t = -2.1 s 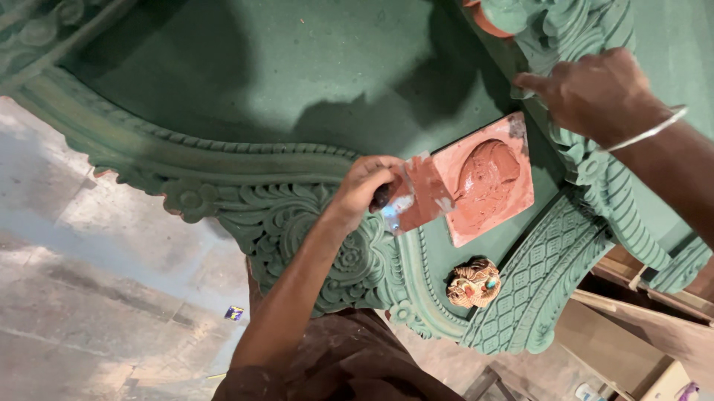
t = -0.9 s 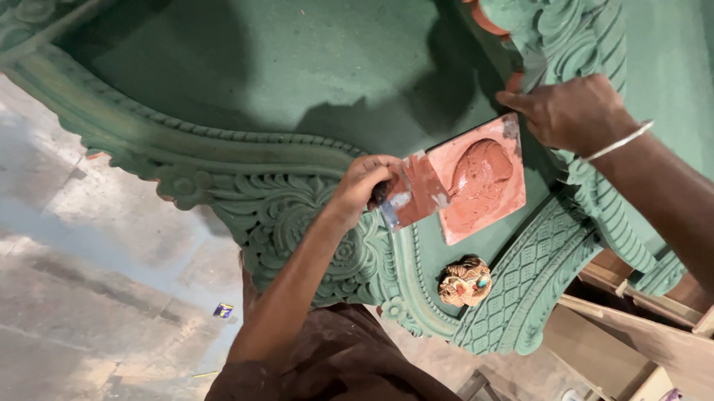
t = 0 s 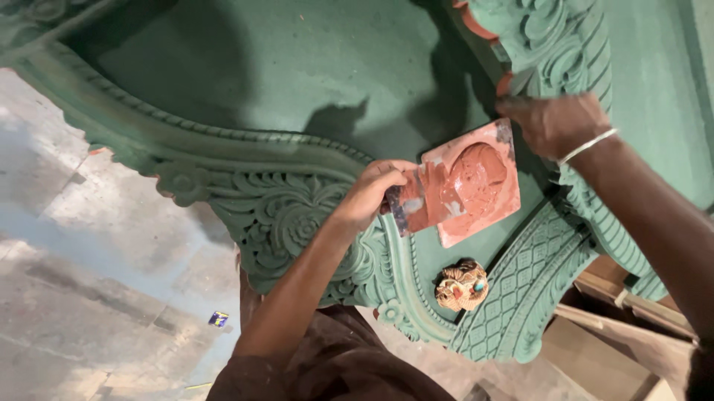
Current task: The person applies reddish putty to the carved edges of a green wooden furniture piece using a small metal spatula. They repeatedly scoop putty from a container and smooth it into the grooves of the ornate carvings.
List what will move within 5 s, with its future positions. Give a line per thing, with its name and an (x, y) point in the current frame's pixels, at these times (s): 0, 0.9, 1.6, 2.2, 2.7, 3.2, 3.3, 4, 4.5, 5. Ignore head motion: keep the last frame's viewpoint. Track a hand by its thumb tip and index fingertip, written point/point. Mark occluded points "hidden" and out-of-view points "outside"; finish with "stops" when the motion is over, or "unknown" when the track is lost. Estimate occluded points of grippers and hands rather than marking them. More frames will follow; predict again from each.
small metal putty spatula: (424, 198) (430, 152) (418, 162) (414, 167) (423, 166) (410, 178) (414, 185) (414, 189) (424, 215) (425, 209)
left hand: (405, 177)/(421, 172) (400, 142)/(416, 133) (388, 146)/(402, 143) (384, 153)/(400, 148) (393, 152)/(410, 146) (388, 160)/(409, 151) (393, 165)/(415, 160) (392, 171)/(407, 162) (416, 204)/(436, 183) (411, 183)/(431, 182)
right hand: (524, 116)/(497, 95) (504, 198)/(474, 166) (546, 53)/(503, 45) (555, 74)/(506, 42) (505, 84)/(464, 68) (512, 107)/(478, 78) (515, 88)/(488, 57) (520, 87)/(498, 58) (472, 245)/(438, 189) (532, 105)/(501, 73)

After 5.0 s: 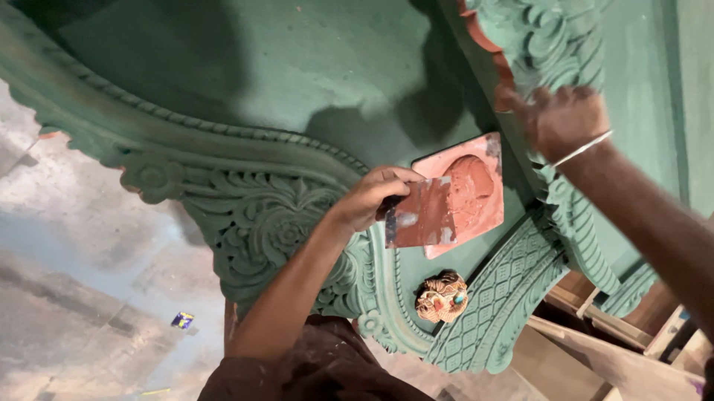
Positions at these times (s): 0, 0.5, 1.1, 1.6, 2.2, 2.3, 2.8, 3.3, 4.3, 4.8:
small metal putty spatula: (421, 213) (412, 209) (412, 204) (390, 191) (381, 195) (384, 194) (389, 219) (383, 235) (352, 305) (361, 302)
left hand: (407, 187)/(427, 186) (394, 185)/(410, 180) (395, 183)/(409, 179) (372, 171)/(393, 168) (363, 174)/(377, 167) (361, 177)/(376, 171) (372, 204)/(390, 193) (365, 207)/(377, 203) (339, 274)/(358, 265) (345, 271)/(365, 262)
right hand: (525, 112)/(495, 80) (528, 99)/(497, 87) (479, 171)/(448, 146) (490, 115)/(470, 85) (522, 97)/(488, 57) (500, 104)/(470, 72) (434, 219)/(407, 173) (424, 254)/(392, 215) (397, 341)/(405, 306) (406, 363)/(422, 312)

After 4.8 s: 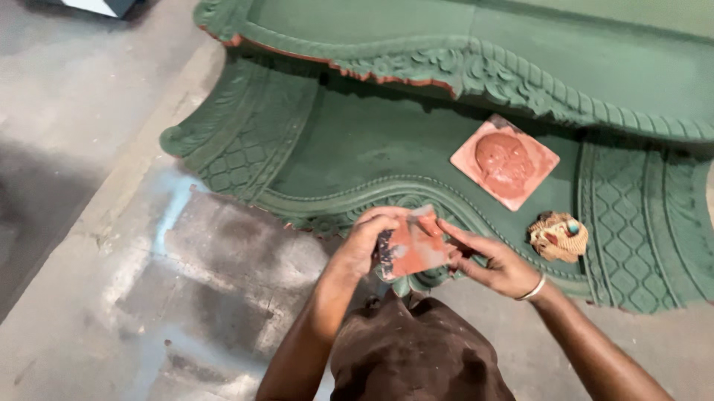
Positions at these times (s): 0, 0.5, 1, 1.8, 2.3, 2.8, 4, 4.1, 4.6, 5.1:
small metal putty spatula: (414, 244) (447, 223) (464, 165) (449, 162) stops
left hand: (392, 224)/(405, 217) (427, 203)/(442, 203) (447, 148)/(455, 149) (442, 144)/(445, 143) (442, 146)/(441, 146) (446, 149)/(447, 148) (451, 153)/(455, 154) stops
right hand: (453, 265)/(440, 221) (493, 244)/(471, 217) (475, 136)/(481, 127) (489, 127)/(490, 132) (491, 125)/(491, 133) (499, 123)/(494, 124) (458, 132)/(482, 133) (468, 133)/(486, 136) (472, 129)/(487, 134) (462, 132)/(485, 136)

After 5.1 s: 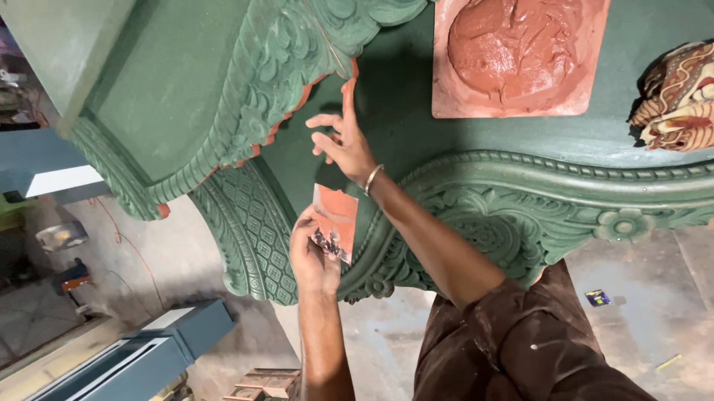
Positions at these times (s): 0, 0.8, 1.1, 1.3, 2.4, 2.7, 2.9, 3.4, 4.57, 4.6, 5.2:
small metal putty spatula: (334, 223) (337, 222) (353, 242) (370, 246) outside outside outside (345, 281) (205, 316) (207, 314) (211, 305)
green carved wooden half panel: (374, 16) (374, 16) (374, 16) (374, 16) (374, 16) (374, 16) (374, 16) (374, 16) (185, 129) (184, 131) (181, 165)
left hand: (312, 224)/(325, 201) (316, 225)/(326, 205) (324, 232)/(335, 217) (336, 236)/(343, 222) outside outside outside (319, 281)/(332, 269) (227, 288)/(236, 288) (228, 286)/(241, 288) (232, 276)/(233, 267)
right hand: (323, 136)/(360, 81) (322, 142)/(329, 81) (405, 216)/(343, 209) (417, 218)/(350, 207) outside outside outside (394, 385)/(363, 357) (80, 116)/(120, 113) (76, 116)/(120, 114) (173, 192)/(197, 185)

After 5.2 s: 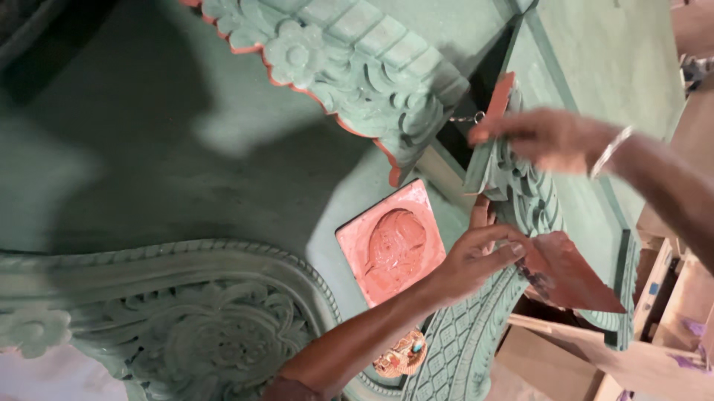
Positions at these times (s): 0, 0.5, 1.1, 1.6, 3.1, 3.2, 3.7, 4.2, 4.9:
small metal putty spatula: (567, 273) (559, 259) (559, 257) (551, 237) (581, 369) (591, 388) (486, 252) (443, 222) (433, 218)
green carved wooden half panel: (563, 189) (557, 184) (564, 177) (567, 170) (665, 175) stops
left hand: (520, 252)/(530, 250) (516, 243)/(521, 251) (519, 239)/(526, 240) (512, 224)/(513, 232) (565, 341)/(578, 329) (571, 354)/(587, 342) (466, 267)/(470, 262) (418, 262)/(417, 255) (398, 255)/(400, 252)
right hand: (513, 156)/(468, 141) (522, 166)/(478, 151) (514, 142)/(480, 117) (503, 163)/(465, 140) outside/(703, 377) outside/(673, 360) (497, 282)/(481, 263) (450, 228)/(444, 214) (439, 235)/(435, 214)

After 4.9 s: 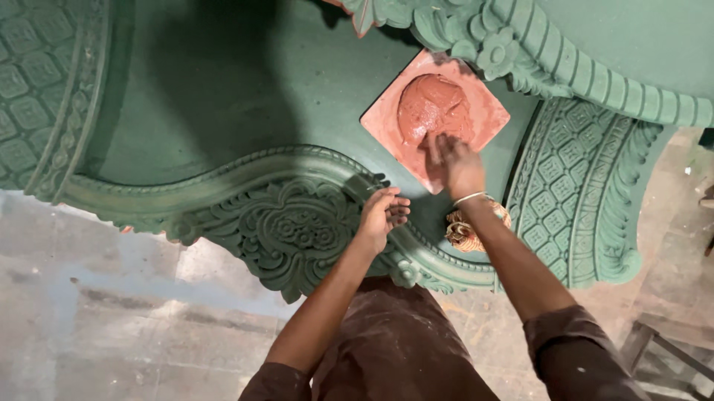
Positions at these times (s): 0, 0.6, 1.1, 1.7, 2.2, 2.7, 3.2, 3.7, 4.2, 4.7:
small metal putty spatula: (435, 151) (433, 155) (424, 170) (512, 330) outside (330, 179) (304, 82) (307, 118) (296, 45) (321, 44)
left hand: (390, 195)/(396, 191) (384, 199)/(389, 193) (389, 214)/(394, 206) (486, 351)/(494, 341) outside (308, 156)/(340, 148) (286, 55)/(293, 64) (294, 85)/(317, 86) (278, 24)/(312, 31) (304, 12)/(328, 16)
right hand: (444, 170)/(436, 147) (433, 173)/(428, 156) (422, 184)/(422, 172) (595, 354)/(563, 299) outside (392, 211)/(351, 175) (370, 67)/(364, 27) (382, 101)/(340, 50) (363, 112)/(341, 73) outside

